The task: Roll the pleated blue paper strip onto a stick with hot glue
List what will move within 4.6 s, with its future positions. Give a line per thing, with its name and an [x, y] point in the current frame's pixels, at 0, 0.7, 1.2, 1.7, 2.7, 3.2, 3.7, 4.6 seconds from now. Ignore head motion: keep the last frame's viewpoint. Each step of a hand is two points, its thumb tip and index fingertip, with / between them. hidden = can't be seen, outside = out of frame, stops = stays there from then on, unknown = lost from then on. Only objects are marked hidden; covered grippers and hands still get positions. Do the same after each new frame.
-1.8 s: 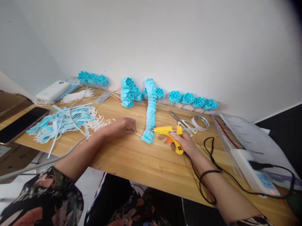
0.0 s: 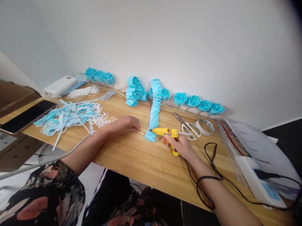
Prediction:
yellow hot glue gun: [169, 135] [173, 133] [172, 133] [176, 132] [173, 133] [176, 133] [180, 132] [181, 131]
right hand: [165, 135]/[162, 141] [169, 131]/[167, 138] [170, 132]/[165, 139] [174, 130]/[168, 138] [170, 132]/[167, 138] [175, 130]/[169, 138] [179, 130]/[172, 138] [181, 129]/[174, 137]

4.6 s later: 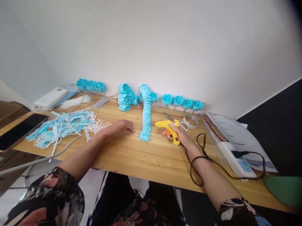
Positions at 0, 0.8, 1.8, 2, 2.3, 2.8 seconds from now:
yellow hot glue gun: [170, 127] [166, 125] [166, 128] stops
right hand: [169, 125]/[165, 134] [165, 121]/[160, 129] [164, 127]/[160, 135] [163, 129]/[159, 137] stops

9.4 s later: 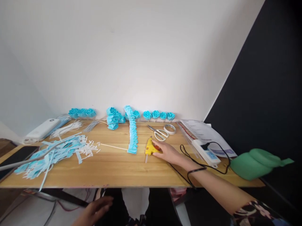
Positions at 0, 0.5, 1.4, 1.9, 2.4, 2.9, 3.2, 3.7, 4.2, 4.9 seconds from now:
yellow hot glue gun: [151, 148] [153, 149] [146, 136] [148, 140] stops
blue paper rose: [171, 116] [171, 116] [171, 116] [171, 116] [172, 115] [174, 112] [174, 111] [171, 115] stops
right hand: [155, 154]/[152, 141] [173, 159]/[166, 153] [195, 205]/[185, 181] [176, 125]/[175, 126] [170, 119]/[173, 121] [171, 117]/[173, 120] [172, 116]/[173, 118] [171, 120]/[173, 120] [168, 117]/[174, 115] [147, 113]/[145, 112]

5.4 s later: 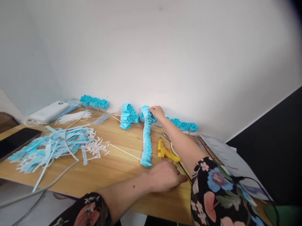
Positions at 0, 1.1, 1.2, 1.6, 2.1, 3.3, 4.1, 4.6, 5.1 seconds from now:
pleated blue paper strip on a stick: [147, 136] [151, 140] [151, 141] [148, 148] [147, 148] hidden [146, 148] stops
blue paper rose: [143, 117] [143, 117] [143, 117] [143, 117] [143, 117] [143, 117] [146, 105] [146, 109] [143, 115]
left hand: [179, 180]/[181, 179] [149, 121]/[150, 119] [149, 123]/[150, 123] [142, 134]/[142, 137] [143, 136]/[143, 138] unknown
right hand: [151, 109]/[149, 113] [160, 120]/[158, 121] [160, 121]/[157, 123] [166, 116]/[162, 112] [151, 119]/[154, 113] [155, 118]/[153, 114] [147, 107]/[148, 103] [145, 111]/[148, 107] [157, 109]/[157, 108]

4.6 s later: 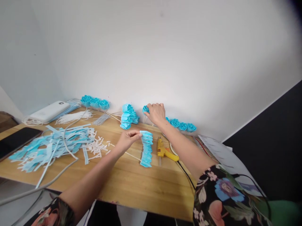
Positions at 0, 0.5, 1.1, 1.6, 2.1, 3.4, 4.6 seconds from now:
blue paper rose: [154, 119] [154, 119] [154, 119] [159, 111] [157, 116] [158, 119] [155, 118]
right hand: [145, 111]/[148, 108] [157, 109]/[156, 108] [155, 121]/[156, 120] [160, 112]/[161, 113] [159, 115]/[159, 116] [169, 125]/[168, 124] [158, 119]/[157, 117]

